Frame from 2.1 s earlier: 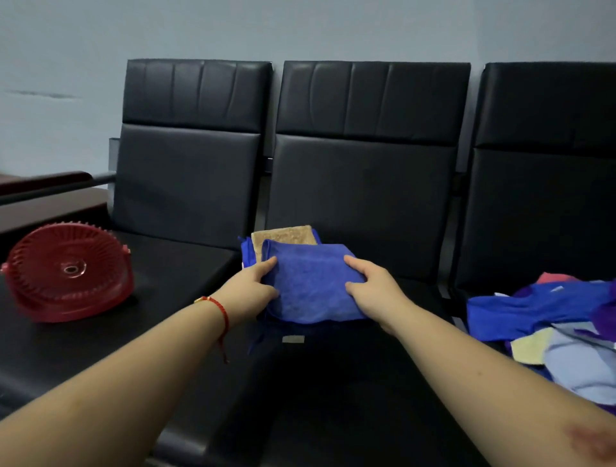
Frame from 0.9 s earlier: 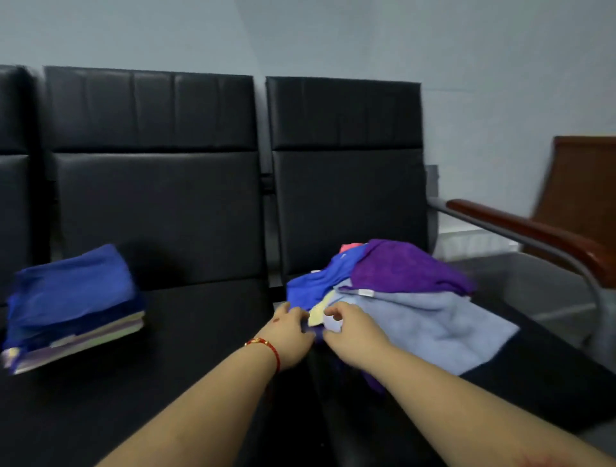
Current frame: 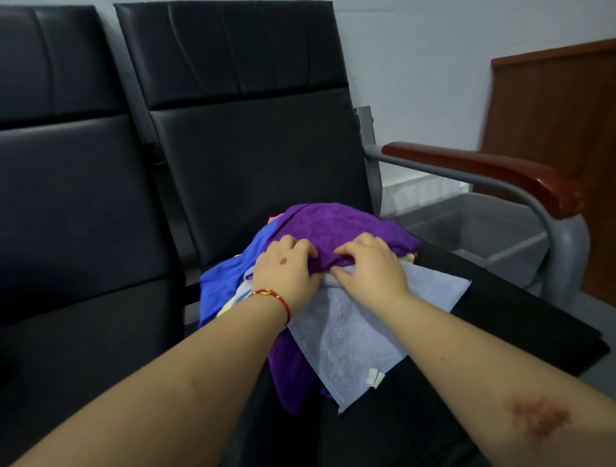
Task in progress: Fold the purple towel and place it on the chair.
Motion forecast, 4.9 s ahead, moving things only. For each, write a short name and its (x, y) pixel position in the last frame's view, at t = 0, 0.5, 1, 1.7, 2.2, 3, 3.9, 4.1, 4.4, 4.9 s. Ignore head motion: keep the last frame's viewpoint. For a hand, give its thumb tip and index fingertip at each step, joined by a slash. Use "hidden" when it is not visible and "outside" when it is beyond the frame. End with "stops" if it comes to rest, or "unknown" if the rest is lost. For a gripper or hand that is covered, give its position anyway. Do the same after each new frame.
purple towel: (335, 229) (335, 218) (307, 203) outside outside outside (106, 462) outside outside outside
left hand: (322, 265)/(315, 247) (322, 209)/(324, 208) (147, 83)/(169, 104) unknown
right hand: (333, 261)/(334, 246) (346, 223)/(342, 213) (337, 145)/(327, 133) outside outside (135, 448)/outside (91, 379)/(91, 358) (105, 383)/(79, 386) (101, 433)/(93, 445) outside

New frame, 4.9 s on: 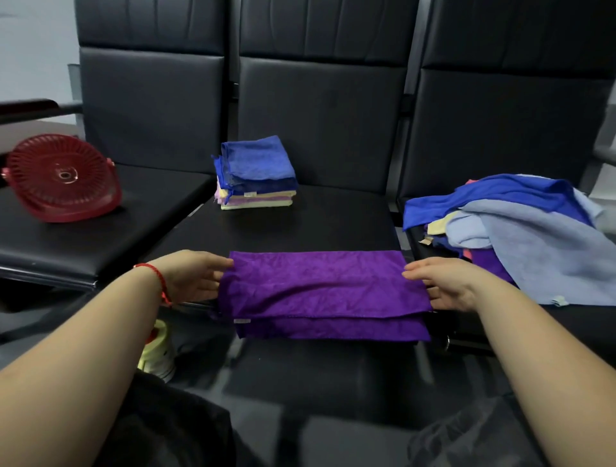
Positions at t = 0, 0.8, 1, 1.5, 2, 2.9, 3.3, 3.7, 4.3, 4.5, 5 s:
purple towel: (323, 292) (316, 266) (316, 267) (314, 268) (315, 273) (316, 272) (316, 277) (299, 276) (247, 279) (246, 278) (262, 274)
left hand: (234, 267)/(239, 271) (244, 241)/(227, 223) (241, 254)/(229, 254) (224, 278)/(242, 266) (231, 282)/(225, 290) (245, 257)/(220, 248) (237, 276)/(215, 282) (235, 268)/(231, 279) (226, 260)/(227, 276) (235, 263)/(227, 274) (236, 269)/(247, 250)
right hand: (402, 279)/(398, 272) (380, 246)/(403, 229) (387, 267)/(392, 260) (403, 284)/(386, 272) (401, 281)/(400, 268) (379, 263)/(404, 256) (396, 277)/(399, 276) (362, 233)/(377, 236) (233, 257)/(228, 256) (259, 253)/(269, 237) (300, 266)/(322, 271)

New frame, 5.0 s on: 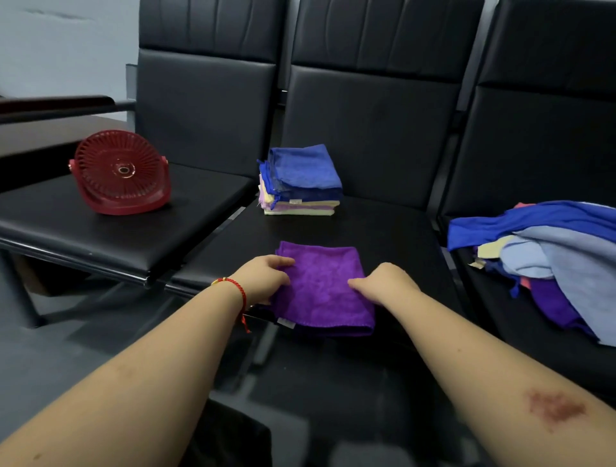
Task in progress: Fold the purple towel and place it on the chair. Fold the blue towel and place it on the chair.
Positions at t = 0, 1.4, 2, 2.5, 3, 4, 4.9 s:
purple towel: (322, 287) (307, 154) (298, 174) (300, 164) (305, 161) stops
bright blue towel: (534, 218) (534, 218) (534, 218) (534, 218) (534, 218) outside outside
left hand: (288, 278)/(297, 259) (281, 160)/(281, 139) (296, 174)/(284, 162) (302, 169)/(276, 158) (458, 200)/(446, 184) (600, 255)/(599, 253) (610, 70)/outside
right hand: (351, 280)/(372, 287) (335, 155)/(328, 141) (299, 173)/(306, 162) (304, 174)/(316, 162) (427, 223)/(441, 204) outside outside

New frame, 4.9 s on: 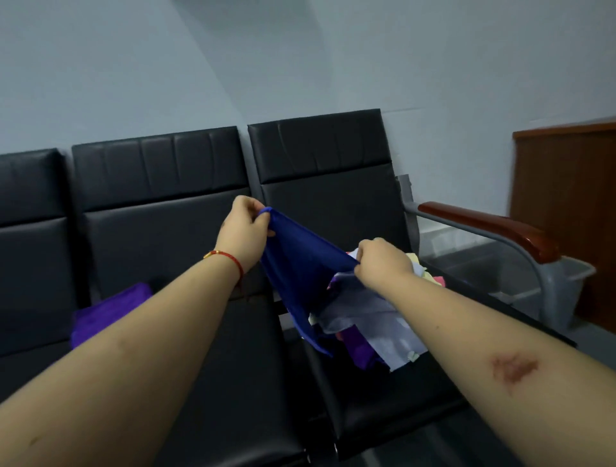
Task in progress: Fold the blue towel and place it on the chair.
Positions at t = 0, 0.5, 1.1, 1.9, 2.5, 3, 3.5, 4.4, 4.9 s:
bright blue towel: (300, 270) (175, 405) (178, 452) (205, 457) (190, 444) outside (174, 466) (175, 405) (165, 417)
left hand: (264, 208)/(265, 210) (85, 319)/(83, 313) (90, 440)/(97, 443) (113, 403)/(109, 409) (87, 410)/(90, 412) outside (21, 451)/outside (75, 386)/(80, 369) outside/(55, 444)
right hand: (365, 264)/(362, 256) (283, 338)/(275, 340) (241, 404)/(241, 408) (232, 351)/(240, 357) (228, 342)/(232, 343) (239, 307)/(237, 319) (269, 343)/(278, 362) (253, 326)/(252, 319) (260, 382)/(260, 370)

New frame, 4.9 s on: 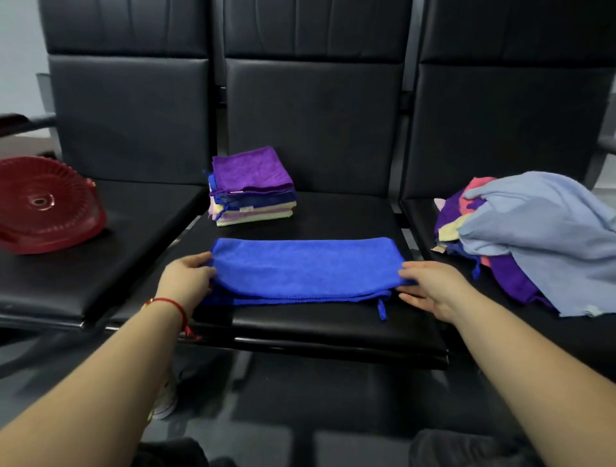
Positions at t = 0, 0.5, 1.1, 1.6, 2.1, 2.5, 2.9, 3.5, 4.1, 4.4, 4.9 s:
bright blue towel: (304, 271) (302, 266) (306, 266) (312, 267) (311, 266) (308, 268) (308, 270) (311, 271) (308, 275) (296, 277) (287, 277)
left hand: (213, 274)/(212, 257) (295, 286)/(290, 272) (298, 289)/(290, 273) (207, 281)/(188, 272) (201, 280)/(188, 281) (199, 273)/(195, 265) (296, 271)/(288, 254) (215, 296)/(187, 282) (207, 290)/(206, 301) (199, 287)/(204, 296) (211, 283)/(203, 296)
right hand: (398, 274)/(397, 264) (365, 275)/(373, 278) (411, 283)/(410, 281) (397, 271)/(411, 290) (402, 271)/(409, 288) (395, 263)/(399, 255) (311, 271)/(318, 254) (390, 285)/(414, 288) (369, 247)/(370, 248) (248, 240)/(251, 243) (257, 273)/(259, 262)

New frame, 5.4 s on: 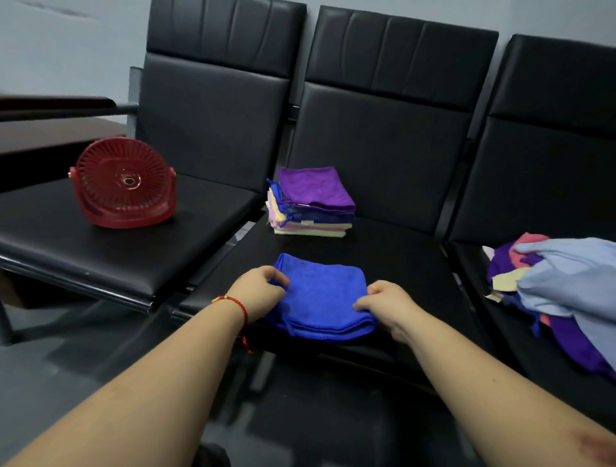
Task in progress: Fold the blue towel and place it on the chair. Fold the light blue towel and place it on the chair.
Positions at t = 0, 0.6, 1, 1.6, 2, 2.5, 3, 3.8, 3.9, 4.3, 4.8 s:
bright blue towel: (322, 298) (318, 270) (316, 193) (312, 194) (306, 185) stops
light blue towel: (579, 299) (579, 299) (579, 299) (579, 299) (579, 299) (579, 299) outside (457, 344) (418, 342) (419, 374) (375, 395)
left hand: (277, 290)/(289, 281) (282, 260)/(289, 231) (288, 178)/(289, 157) (305, 182)/(302, 162) (453, 255)/(445, 243) (583, 328)/(577, 307) (574, 314)/(573, 307) (363, 272)/(362, 279) (329, 290)/(328, 298) (330, 282)/(335, 291) (390, 297)/(394, 293)
right hand: (356, 310)/(365, 300) (365, 260)/(354, 230) (358, 181)/(350, 157) (348, 197)/(357, 179) (450, 273)/(454, 257) outside outside (463, 332)/(458, 321) (444, 350)/(436, 335) (422, 361)/(424, 374) (385, 335)/(380, 329)

